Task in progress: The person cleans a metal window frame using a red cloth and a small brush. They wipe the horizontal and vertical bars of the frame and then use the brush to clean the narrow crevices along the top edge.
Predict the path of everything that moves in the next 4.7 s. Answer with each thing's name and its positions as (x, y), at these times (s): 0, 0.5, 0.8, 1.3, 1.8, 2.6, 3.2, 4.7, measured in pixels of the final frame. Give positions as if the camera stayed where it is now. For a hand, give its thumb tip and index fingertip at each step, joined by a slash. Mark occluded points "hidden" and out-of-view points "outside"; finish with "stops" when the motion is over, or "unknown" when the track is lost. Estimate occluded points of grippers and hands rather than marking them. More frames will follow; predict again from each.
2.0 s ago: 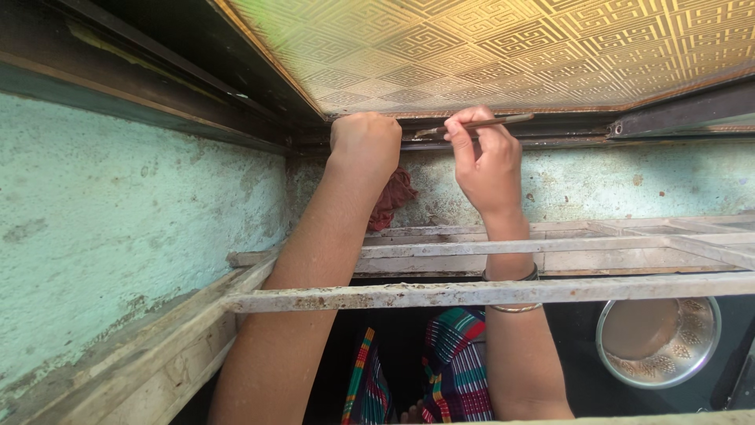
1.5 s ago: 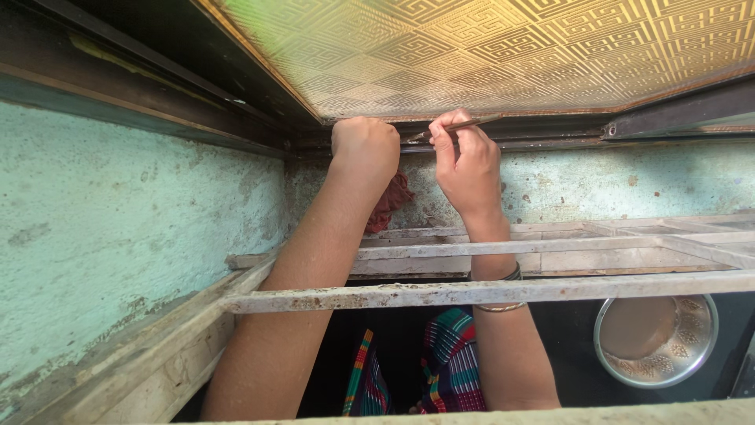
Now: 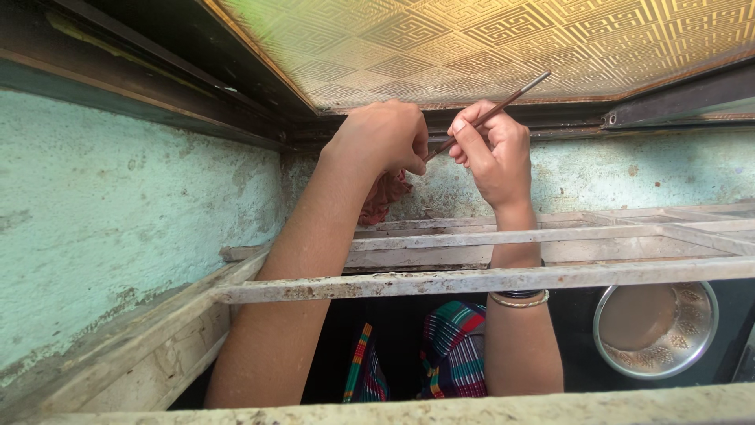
small brown paintbrush: (486, 116) (489, 118) (489, 117) (472, 115) (474, 114) (439, 126) (495, 106) (450, 115)
left hand: (413, 174)/(413, 159) (401, 168)/(402, 155) (387, 153)/(390, 141) (377, 165)/(363, 140) (379, 177)/(368, 149) (377, 191)/(364, 159) (387, 192)/(364, 149) (394, 198)/(376, 149)
right hand: (459, 118)/(454, 130) (467, 114)/(460, 125) (469, 111)/(463, 120) (451, 108)/(453, 113) (451, 107)/(455, 110) (422, 126)/(421, 121) (471, 106)/(470, 105) (427, 116)/(429, 115)

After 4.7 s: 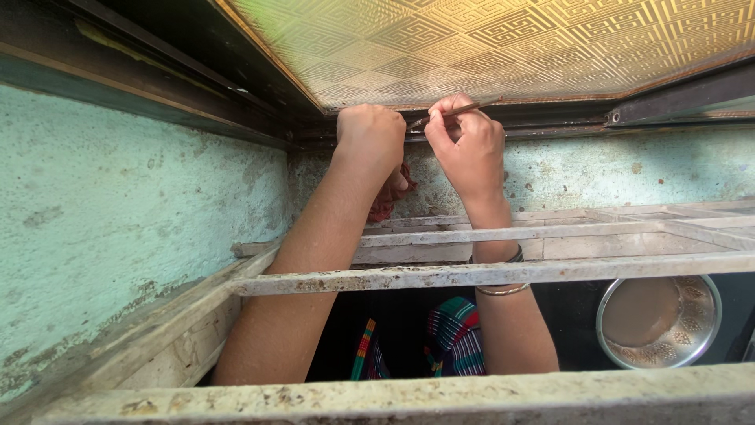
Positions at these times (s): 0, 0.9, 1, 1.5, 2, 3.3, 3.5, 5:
small brown paintbrush: (455, 112) (465, 125) (463, 127) (444, 117) (384, 125) (363, 134) (375, 118) (387, 119)
left hand: (400, 194)/(381, 145) (387, 185)/(372, 162) (384, 181)/(371, 150) (342, 149)/(337, 147) (330, 159)/(325, 159) (328, 150)/(323, 154) (328, 139)/(323, 143) (327, 130)/(327, 132)
right hand: (433, 113)/(435, 112) (446, 133)/(445, 137) (442, 140)/(442, 139) (425, 124)/(428, 118) (364, 134)/(360, 127) (345, 137)/(342, 132) (353, 131)/(349, 124) (369, 128)/(360, 124)

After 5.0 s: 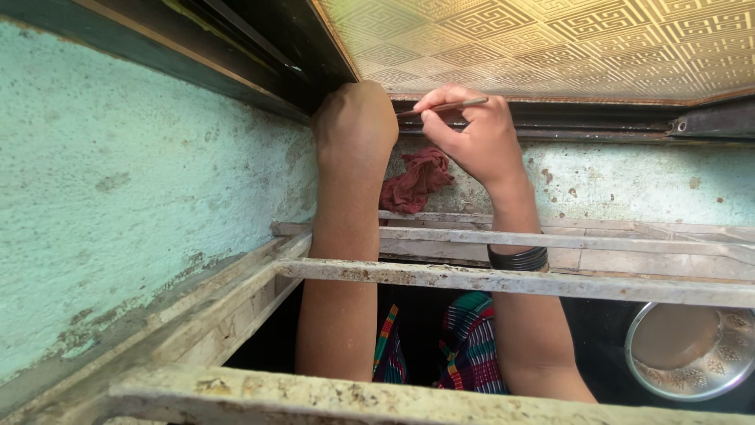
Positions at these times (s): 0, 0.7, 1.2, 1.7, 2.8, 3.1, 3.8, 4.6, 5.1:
small brown paintbrush: (441, 107) (443, 109) (478, 107) (508, 111) (510, 109) (529, 108) (567, 114) (573, 111) (566, 108)
left hand: (375, 113)/(374, 116) (382, 123)/(379, 130) (396, 131)/(389, 132) (406, 132)/(402, 129) (418, 154)/(434, 140) (416, 152)/(460, 122) (483, 172)/(485, 154) (479, 174)/(477, 154) (468, 172)/(473, 153)
right hand: (421, 115)/(412, 111) (432, 117)/(424, 112) (467, 115)/(462, 110) (497, 117)/(493, 112) (496, 114)/(495, 110) (519, 113)/(516, 108) (547, 124)/(540, 123) (556, 116)/(550, 120) (540, 107)/(546, 111)

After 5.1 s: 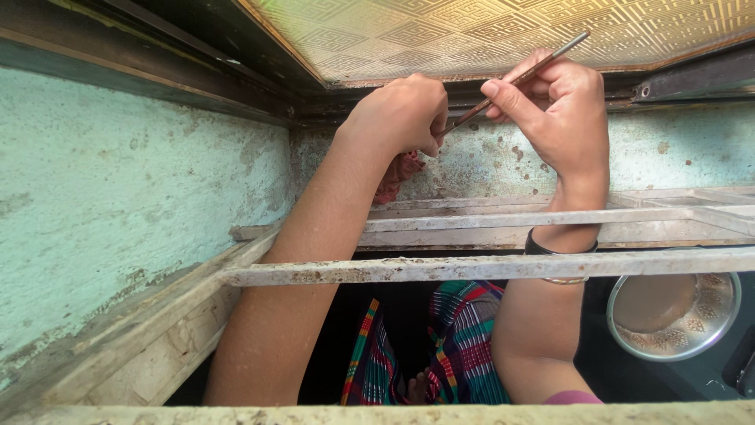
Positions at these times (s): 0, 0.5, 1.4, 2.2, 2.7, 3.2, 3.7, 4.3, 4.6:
small brown paintbrush: (514, 83) (520, 80) (550, 73) (565, 71) (576, 70) (580, 72) (581, 79) (593, 61) (620, 61)
left hand: (429, 158)/(432, 138) (431, 144)/(430, 130) (444, 144)/(443, 133) (455, 137)/(450, 131) (470, 144)/(452, 132) (463, 127)/(460, 130) (459, 125)/(456, 126) (462, 135)/(461, 131) (461, 162)/(449, 140)
right hand: (489, 84)/(496, 88) (500, 74)/(504, 81) (533, 58)/(534, 74) (555, 51)/(550, 67) (572, 37)/(566, 73) (573, 35)/(572, 80) (583, 39)/(572, 81) (528, 77)/(533, 83) (553, 65)/(559, 82)

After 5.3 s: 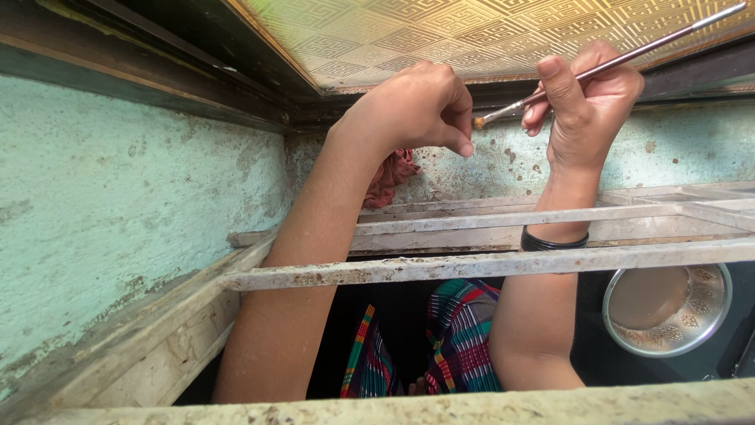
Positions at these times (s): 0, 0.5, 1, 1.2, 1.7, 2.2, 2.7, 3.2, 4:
small brown paintbrush: (609, 65) (612, 64) (611, 63) (607, 65) (604, 65) (603, 63) (612, 62) (615, 67) (592, 57)
left hand: (469, 153)/(456, 135) (463, 135)/(468, 126) (472, 145)/(467, 128) (468, 127)/(462, 126) (473, 130)/(464, 123) (475, 138)/(467, 125) (468, 131)/(470, 118) (474, 135)/(474, 114) (444, 142)/(439, 135)
right hand: (550, 60)/(562, 95) (552, 58)/(565, 94) (548, 57)/(560, 93) (544, 58)/(560, 95) (539, 59)/(555, 98) (542, 54)/(554, 91) (554, 49)/(564, 87) (568, 42)/(565, 93) (533, 74)/(530, 80)

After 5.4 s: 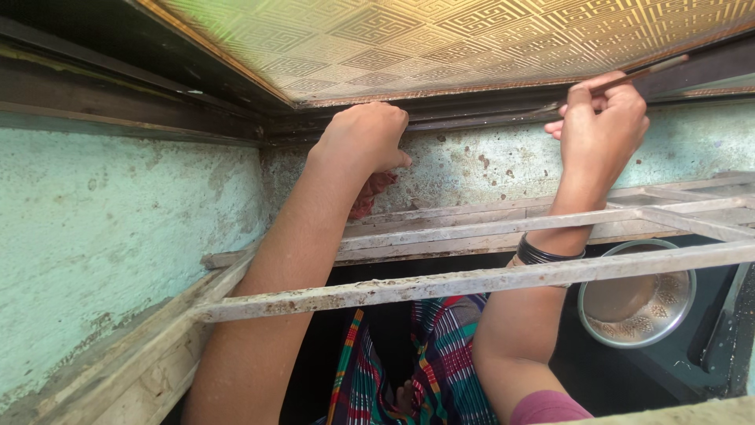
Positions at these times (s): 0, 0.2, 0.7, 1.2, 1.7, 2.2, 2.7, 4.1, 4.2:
small brown paintbrush: (606, 86) (642, 90) (620, 107) (613, 113) (616, 110) (606, 112) (587, 115) (578, 111) (566, 112)
left hand: (406, 170)/(388, 139) (407, 168)/(388, 138) (405, 169)/(383, 144) (406, 168)/(388, 140) (406, 167)/(388, 140) (402, 168)/(391, 131) (402, 167)/(390, 131) (391, 167)/(378, 138) (391, 167)/(377, 138)
right hand: (589, 87)/(580, 87) (610, 91)/(602, 89) (603, 102)/(597, 102) (601, 101)/(593, 103) (592, 101)/(589, 101) (582, 104)/(577, 106) (566, 106)/(563, 106) (550, 102)/(544, 106) (544, 104)/(539, 108)

